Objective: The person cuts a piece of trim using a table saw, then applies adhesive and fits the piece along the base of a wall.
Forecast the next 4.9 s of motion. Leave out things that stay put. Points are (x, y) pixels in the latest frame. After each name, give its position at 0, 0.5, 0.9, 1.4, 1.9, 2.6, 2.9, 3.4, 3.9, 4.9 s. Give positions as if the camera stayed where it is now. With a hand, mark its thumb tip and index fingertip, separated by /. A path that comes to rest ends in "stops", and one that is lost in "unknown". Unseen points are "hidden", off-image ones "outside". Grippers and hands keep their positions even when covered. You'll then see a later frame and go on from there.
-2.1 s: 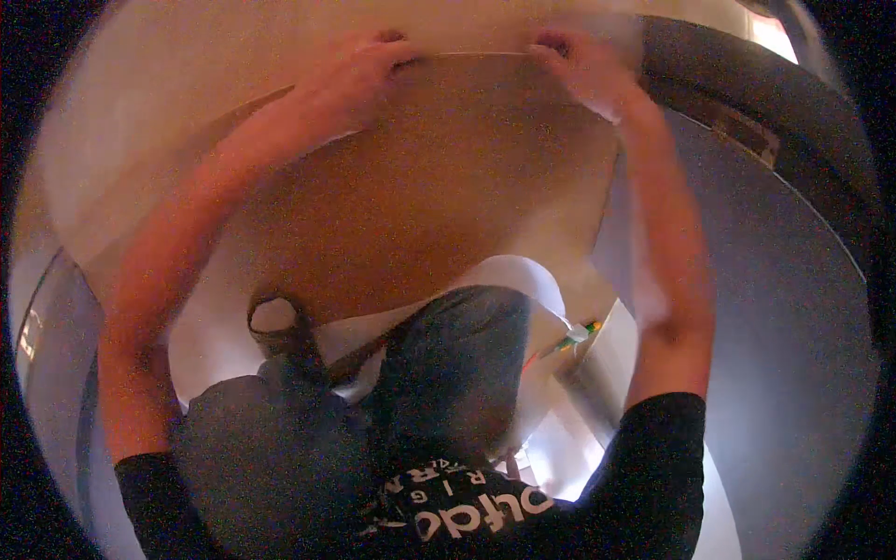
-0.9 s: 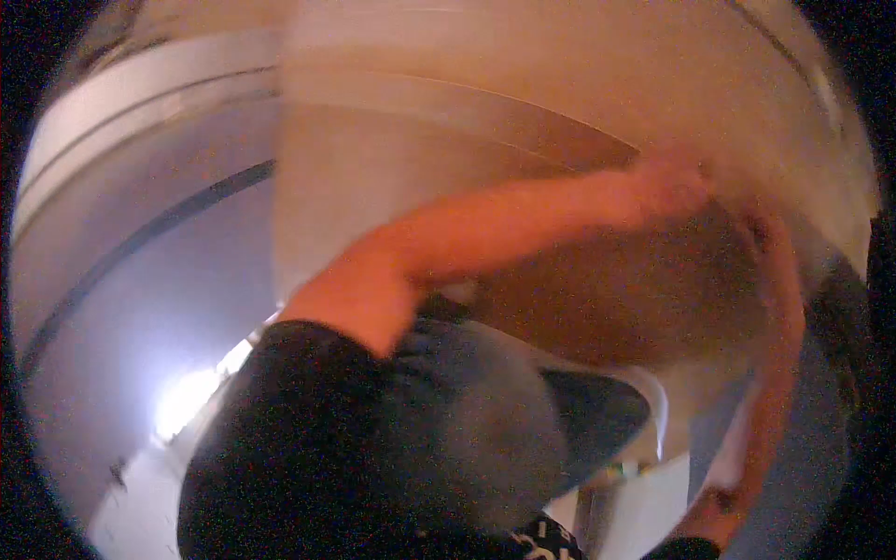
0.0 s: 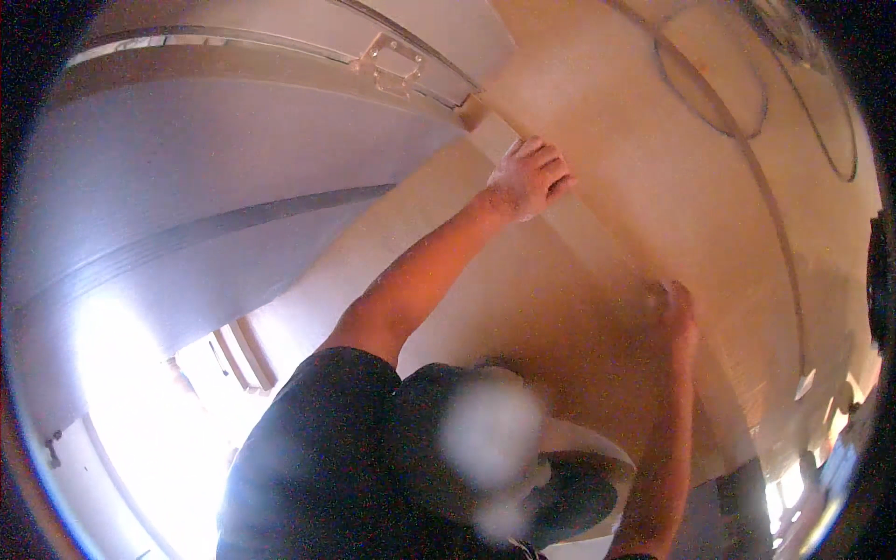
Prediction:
long wood-grain trim strip: (616, 266) (672, 286) (702, 314) (687, 298) (681, 316) (687, 331) (675, 340) (710, 420) (730, 407) (687, 298)
left hand: (562, 173)/(551, 169) (641, 205)/(630, 190) (666, 211)/(657, 191) (650, 186)/(638, 172) (631, 177)/(617, 166) (682, 292)/(692, 293) (675, 307)/(690, 310) (678, 315)/(689, 312) (696, 357)/(731, 340) (617, 193)/(647, 179)
right hand: (649, 297)/(659, 283) (647, 227)/(651, 220) (673, 237)/(676, 230) (673, 239)/(675, 229) (716, 368)/(717, 365) (716, 393)/(723, 384) (713, 411)/(723, 401) (725, 464)/(734, 463) (736, 442)/(748, 438) (720, 411)/(736, 402)

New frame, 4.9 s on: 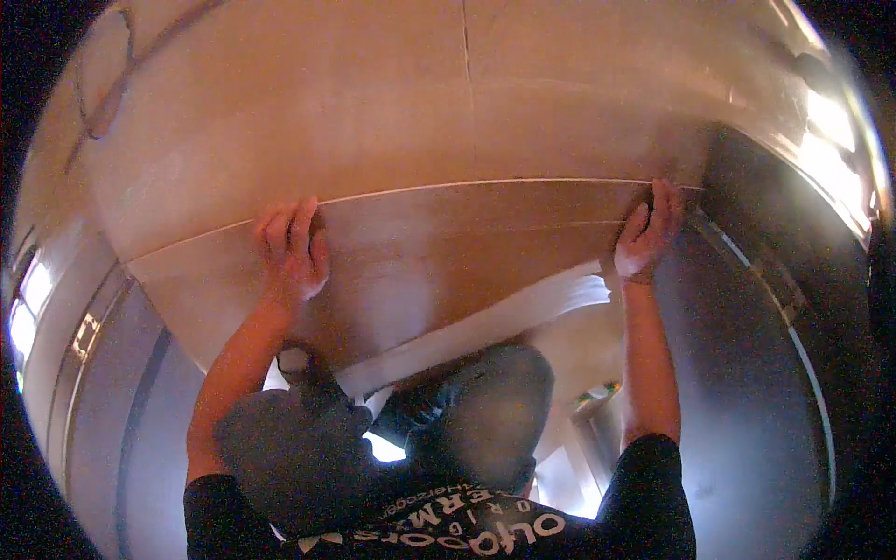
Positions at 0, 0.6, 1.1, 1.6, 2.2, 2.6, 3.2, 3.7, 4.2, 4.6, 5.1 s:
long wood-grain trim strip: (448, 206) (448, 216) (447, 205) (450, 152) (480, 146) (482, 143) (446, 158) (479, 177) (529, 179) (490, 163) (429, 155)
left hand: (318, 229)/(312, 199) (311, 231)/(307, 204) (310, 225)/(306, 199) (312, 191)/(306, 165) (534, 145)/(522, 128) (523, 151)/(524, 140) (319, 184)/(305, 162) (361, 189)/(359, 170) (412, 182)/(406, 161) (391, 161)/(381, 144) (397, 164)/(384, 138)
right hand: (645, 205)/(654, 180) (639, 206)/(651, 179) (639, 201)/(652, 175) (620, 175)/(629, 151) (627, 180)/(638, 157) (627, 180)/(635, 158) (637, 180)/(640, 154) (639, 201)/(644, 180) (678, 218)/(687, 198) (676, 206)/(684, 182) (670, 185)/(678, 163)

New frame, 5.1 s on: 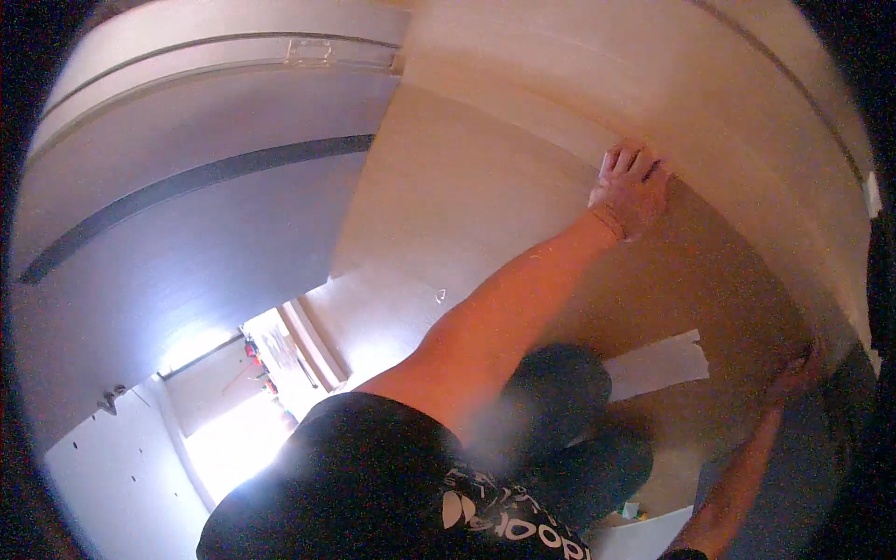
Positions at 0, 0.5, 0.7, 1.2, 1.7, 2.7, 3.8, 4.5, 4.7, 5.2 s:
long wood-grain trim strip: (672, 210) (716, 251) (711, 245) (713, 250) (711, 249) (714, 253) (567, 303) stops
gray door with dark stripe: (196, 238) (196, 238) (196, 238) (196, 238) (196, 238) (196, 238) (196, 238) (299, 208) (253, 240) (159, 434)
left hand: (667, 190)/(668, 166) (662, 189)/(668, 173) (651, 186)/(663, 169) (646, 180)/(657, 163) (645, 179)/(654, 160) (680, 183)/(682, 156) (398, 387)/(394, 371) (205, 335)/(206, 316) (205, 365)/(201, 347) (283, 472)/(255, 464)
right hand: (803, 356)/(816, 341) (803, 374)/(818, 360) (800, 368)/(816, 354) (800, 369)/(818, 353) (801, 368)/(817, 351) (820, 351)/(837, 335) (602, 487)/(617, 492) (586, 516)/(594, 512) (548, 509)/(560, 502) (264, 542)/(245, 536)

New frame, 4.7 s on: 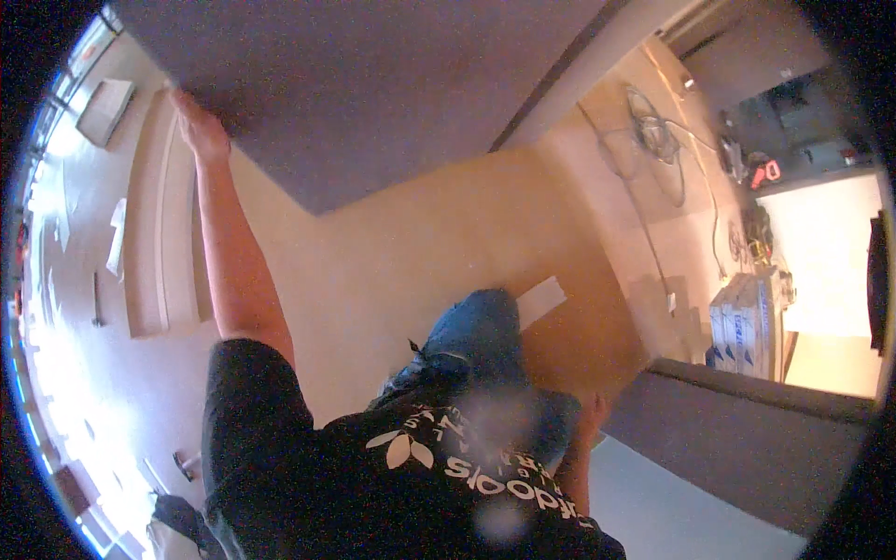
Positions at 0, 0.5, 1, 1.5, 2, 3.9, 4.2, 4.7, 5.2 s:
gray door with dark stripe: (350, 77) (681, 154) (688, 284) (678, 289) (722, 248) (561, 128) stops
red pencil: hidden hidden hidden hidden hidden (605, 482) (696, 400) (688, 400) (682, 405)
left hand: (176, 97)/(195, 72) (436, 353)/(418, 311) (568, 423)/(592, 411) (579, 415)/(602, 411) (569, 407)/(591, 389) (607, 312)/(612, 294) (656, 324)/(659, 316) (655, 355)/(663, 348) (649, 365)/(656, 358)
right hand: (590, 399)/(595, 389) (670, 345)/(689, 310) (617, 429)/(649, 406) (580, 401)/(607, 376) (577, 404)/(602, 376) (582, 485)/(587, 485) (663, 422)/(661, 419) (650, 412)/(658, 412) (651, 418)/(655, 417)

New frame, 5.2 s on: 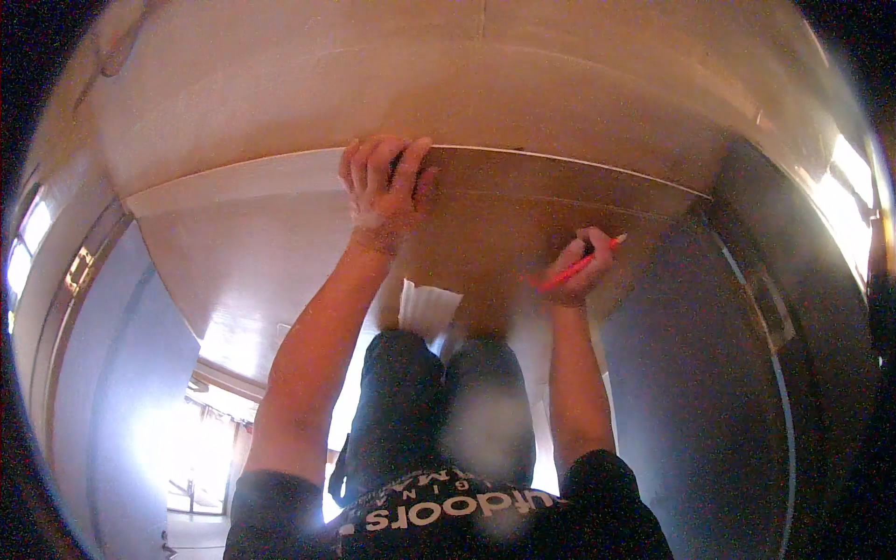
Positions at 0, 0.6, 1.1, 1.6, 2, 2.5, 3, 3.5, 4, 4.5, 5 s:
red pencil: (582, 263) (541, 258) (525, 233) (522, 229) (519, 228) (520, 228) (525, 234) (523, 231) (528, 237) stops
left hand: (429, 165)/(425, 140) (424, 182)/(419, 157) (413, 171)/(415, 146) (409, 173)/(412, 148) (410, 173)/(407, 148) (405, 171)/(407, 145) (404, 172)/(404, 147) (401, 173)/(400, 149) (403, 174)/(402, 149) (403, 173)/(404, 148) (410, 173)/(410, 147)
right hand: (570, 239)/(587, 229) (528, 215)/(535, 209) (510, 198)/(518, 190) (502, 200)/(508, 189) (516, 188)/(541, 172) (501, 196)/(508, 185) (511, 193)/(516, 182) (504, 197)/(512, 185) (517, 200)/(517, 195) (512, 198)/(514, 192) (515, 204)/(523, 197)

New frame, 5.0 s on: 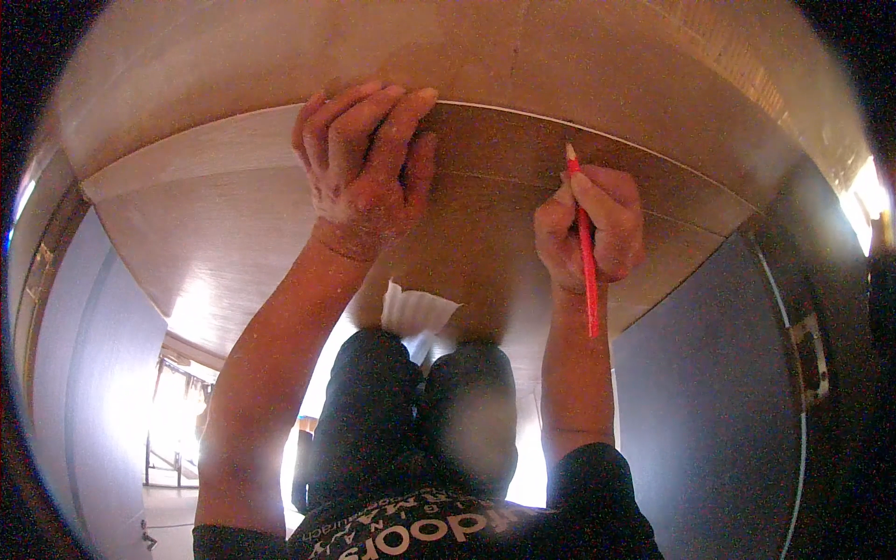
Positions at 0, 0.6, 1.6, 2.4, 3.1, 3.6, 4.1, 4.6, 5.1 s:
red pencil: (585, 238) (587, 228) (591, 229) (577, 235) (499, 226) (503, 215) (504, 173) (506, 163) (505, 176)
left hand: (424, 132)/(430, 96) (421, 128)/(427, 90) (418, 130)/(421, 94) (415, 132)/(420, 97) (399, 114)/(406, 68) (415, 103)/(416, 55) (422, 79)/(407, 30) (413, 70)/(391, 28) (406, 72)/(401, 30)
right hand: (564, 187)/(580, 180) (571, 173)/(581, 165) (571, 176)/(579, 166) (570, 212)/(579, 211) (488, 207)/(477, 188) (499, 195)/(490, 174) (513, 156)/(514, 133) (509, 152)/(511, 130) (510, 155)/(504, 134)

